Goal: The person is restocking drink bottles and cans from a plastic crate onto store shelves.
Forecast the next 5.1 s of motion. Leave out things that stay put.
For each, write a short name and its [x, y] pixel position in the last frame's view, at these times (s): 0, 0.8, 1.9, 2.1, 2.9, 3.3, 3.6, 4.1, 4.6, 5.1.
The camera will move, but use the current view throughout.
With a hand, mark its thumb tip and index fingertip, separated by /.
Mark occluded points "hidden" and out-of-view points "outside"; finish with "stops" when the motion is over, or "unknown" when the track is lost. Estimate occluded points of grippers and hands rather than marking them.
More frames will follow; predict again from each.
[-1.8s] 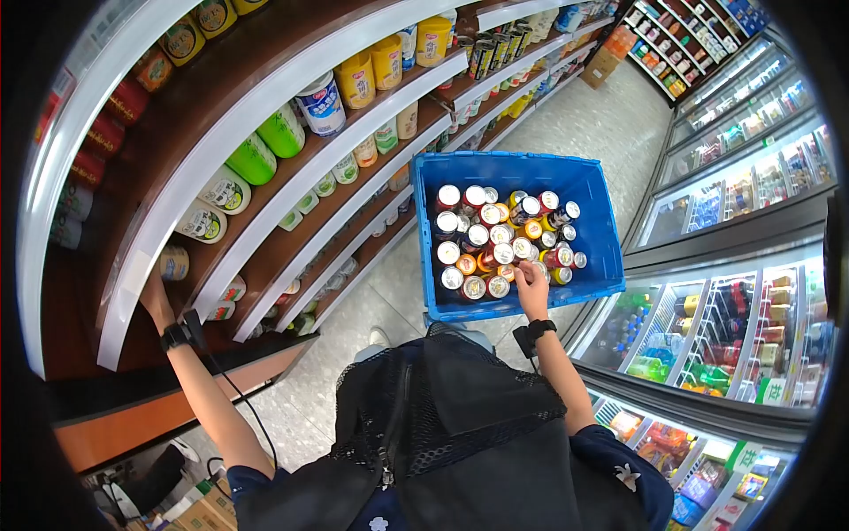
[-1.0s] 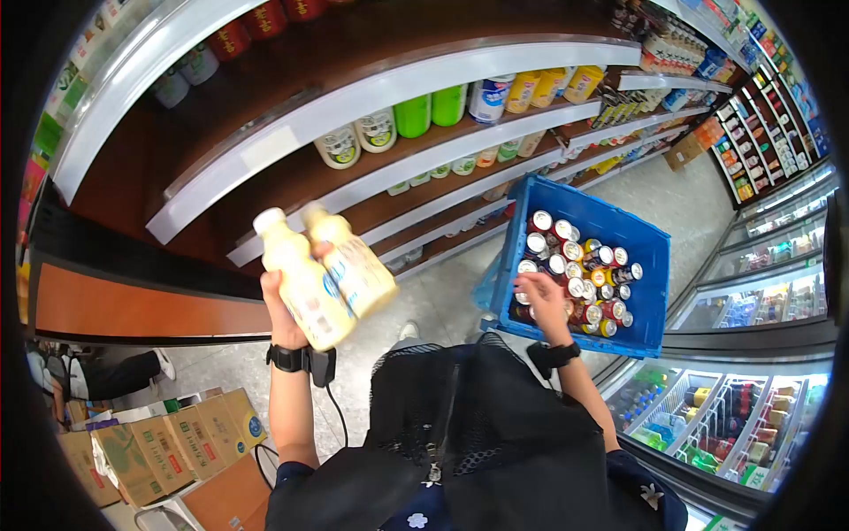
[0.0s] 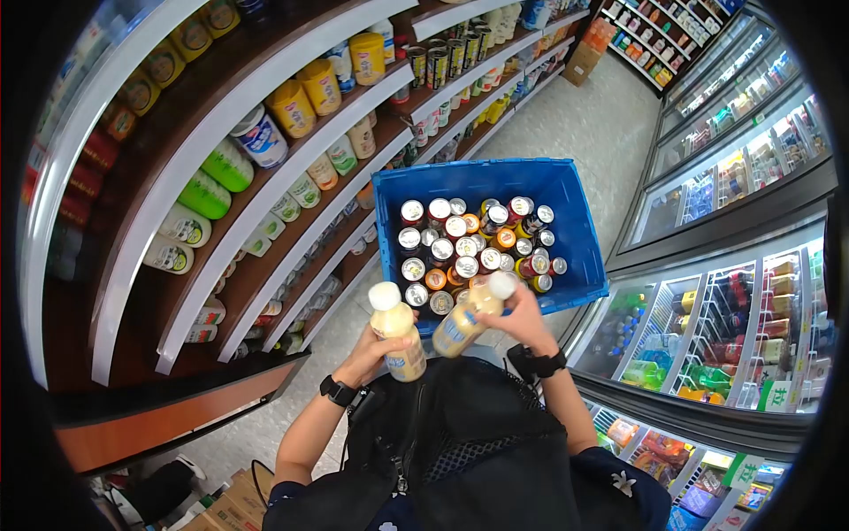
cream-yellow drink bottle: [397, 335] [429, 311] [444, 276] [443, 278] [444, 285] stops
cream-yellow drink bottle: [470, 319] [541, 249] stops
white bottle with green label: [186, 226] [186, 226] [186, 226] [186, 226] [186, 226] [186, 226] [186, 226] [188, 246] [175, 271] [170, 274]
white bottle with green label: [168, 255] [168, 255] [168, 255] [168, 255] [168, 255] [194, 260] [190, 265] [179, 269] [172, 293] [172, 293]
left hand: [412, 341]/[414, 314] [447, 318]/[436, 283] [450, 284]/[447, 260] [449, 290]/[444, 261] [178, 270]/[151, 271] [172, 220]/[176, 206] [176, 229]/[170, 220] [164, 243]/[154, 225] [174, 257]/[156, 234] [164, 258]/[150, 243]
right hand: [477, 315]/[483, 279] [539, 249]/[556, 234] [551, 292]/[558, 288] [536, 307]/[542, 302] [427, 342]/[431, 334] [430, 367]/[433, 362] [430, 375]/[432, 370] [409, 359]/[411, 355] [391, 371]/[393, 365] [392, 378]/[394, 372]

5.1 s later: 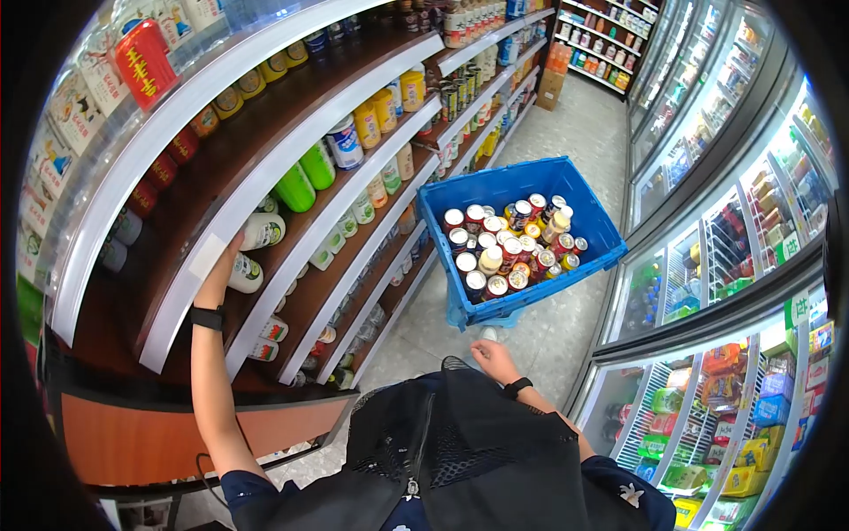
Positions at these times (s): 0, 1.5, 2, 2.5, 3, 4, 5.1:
white bottle with green label: [261, 231] [274, 250] [452, 270] [566, 254] [548, 258] [550, 235] [547, 235]
white bottle with green label: [244, 273] [238, 305] [230, 291] [220, 296] [316, 303] [519, 251] [524, 186]
left hand: [242, 234]/[225, 221] [238, 273]/[223, 258] [203, 275]/[194, 269] [205, 282]/[186, 284] [305, 294]/[284, 283] [529, 256]/[519, 235] [531, 188]/[526, 172]
right hand: [472, 348]/[472, 345] [271, 269]/[263, 234] [449, 267]/[461, 243] [561, 249]/[573, 234] [547, 256]/[552, 240] [547, 233]/[556, 220] [585, 237]/[587, 235]

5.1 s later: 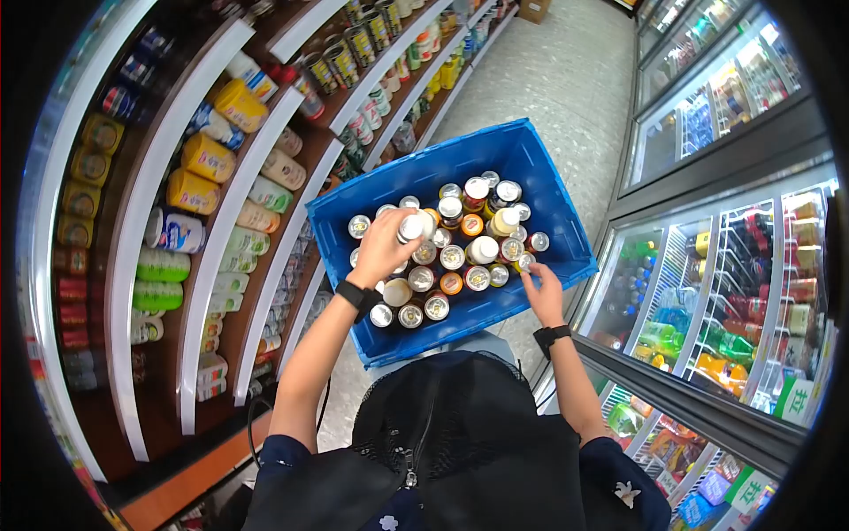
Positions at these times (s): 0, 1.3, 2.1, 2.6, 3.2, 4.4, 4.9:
white bottle with green label: [415, 227] [430, 181] [429, 181] [430, 190] [431, 194] [436, 203] [436, 203]
left hand: [421, 235]/[414, 209] [429, 185]/[428, 165] [425, 186]/[427, 169] [427, 195]/[428, 180] [430, 195]/[432, 186] [142, 348]/[135, 350] [143, 302]/[137, 301]
right hand: [523, 271]/[530, 264] [517, 271]/[522, 276] [520, 271]/[523, 274] [520, 273]/[523, 277] [521, 277]/[523, 281] [516, 299]/[520, 298] [444, 353]/[447, 353]

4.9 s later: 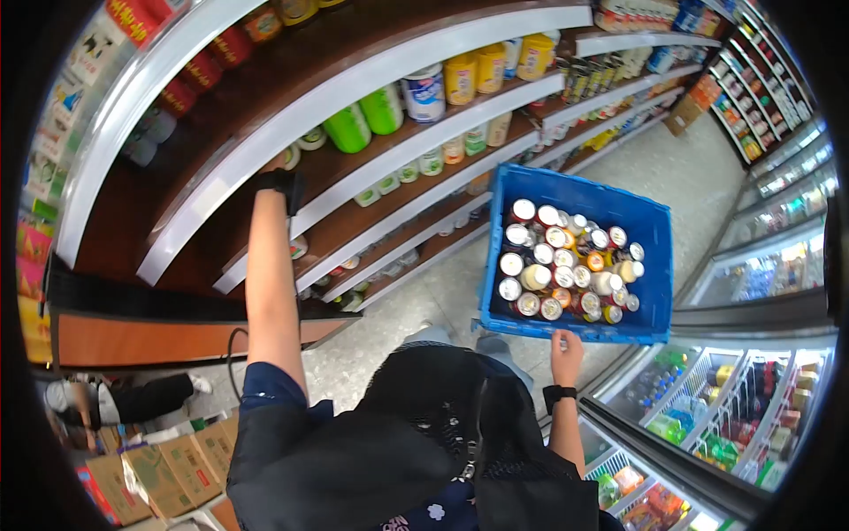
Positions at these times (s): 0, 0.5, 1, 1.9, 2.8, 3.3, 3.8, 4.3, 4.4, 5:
white bottle with green label: [285, 157] [278, 164] [200, 232] [374, 300] [557, 215] [545, 210] [536, 215] stops
white bottle with green label: [312, 138] [303, 138] [242, 208] [405, 336] [617, 331] [637, 293] [635, 261] [615, 246] [613, 249] [601, 246]
left hand: [274, 110]/[263, 107] [275, 133]/[266, 126] [235, 205]/[207, 200] [404, 348]/[400, 306] [562, 212]/[569, 198] [552, 211]/[557, 200] [545, 217]/[549, 207] [549, 224]/[551, 206] [550, 224]/[550, 206] [546, 239]/[544, 230]
right hand: [557, 330]/[557, 332] [525, 335]/[527, 336] [480, 325]/[484, 326] [388, 367]/[408, 306] [607, 334]/[621, 317] [627, 296]/[642, 278] [624, 261]/[643, 248] [606, 256]/[622, 233] [604, 257]/[619, 235] [591, 253]/[606, 235]

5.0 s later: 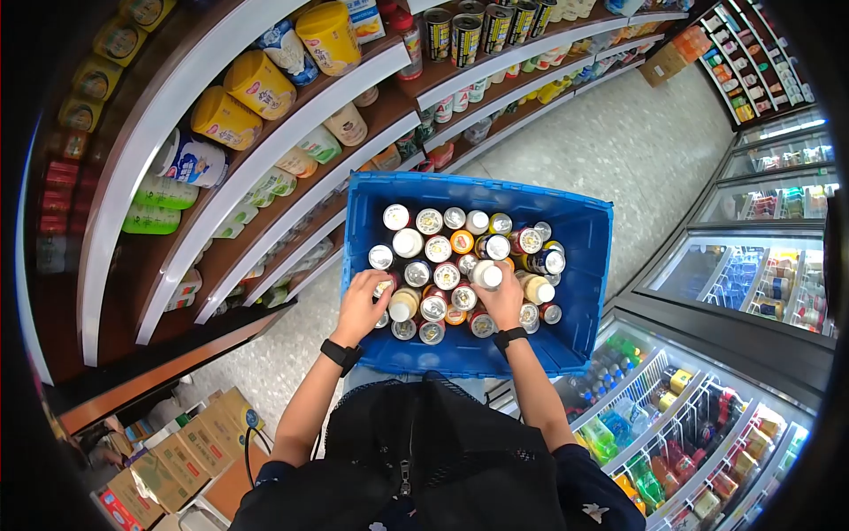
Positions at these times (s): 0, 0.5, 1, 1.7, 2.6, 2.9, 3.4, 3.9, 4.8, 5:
white bottle with green label: [487, 275] [474, 269] stops
left hand: [389, 287]/[387, 276] [388, 303]/[385, 293] [373, 310]/[372, 301] [219, 323]/[216, 320] [117, 231]/[110, 220] [107, 225]/[96, 215] unknown
right hand: [474, 283]/[497, 260] [467, 280]/[482, 255] [475, 279]/[492, 264] [308, 413]/[320, 400] outside [293, 451]/[295, 452] [326, 396]/[327, 393] [317, 375]/[318, 373] [339, 374]/[338, 373] [341, 369]/[341, 368]

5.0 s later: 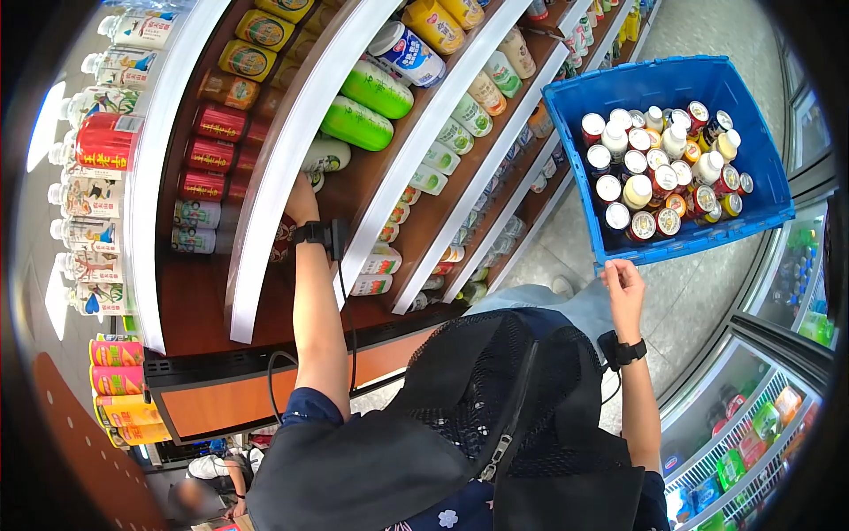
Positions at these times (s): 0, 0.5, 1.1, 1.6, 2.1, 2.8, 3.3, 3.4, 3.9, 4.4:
white bottle with green label: [312, 181] [308, 212] [314, 222] [318, 220] [307, 220] [660, 222] [678, 170] [678, 184] [665, 190] [675, 194]
white bottle with green label: [328, 155] [322, 190] [331, 190] [333, 186] [338, 189] [681, 213] [755, 204] [758, 202] [751, 219] [744, 158]
left hand: [291, 156]/[279, 155] [284, 190]/[274, 188] [297, 204]/[283, 197] [301, 195]/[290, 192] [334, 204]/[306, 186] [688, 219]/[686, 167] [715, 168]/[709, 162] [707, 164]/[701, 159] [696, 181]/[688, 177] [705, 194]/[700, 167]
right hand: [607, 261]/[606, 264] [597, 264]/[596, 268] [581, 271]/[582, 274] [576, 269]/[579, 269] [623, 258]/[623, 253] [687, 233]/[669, 167] [754, 198]/[762, 173] [756, 193]/[767, 175] [750, 206]/[761, 194] [740, 149]/[750, 129]

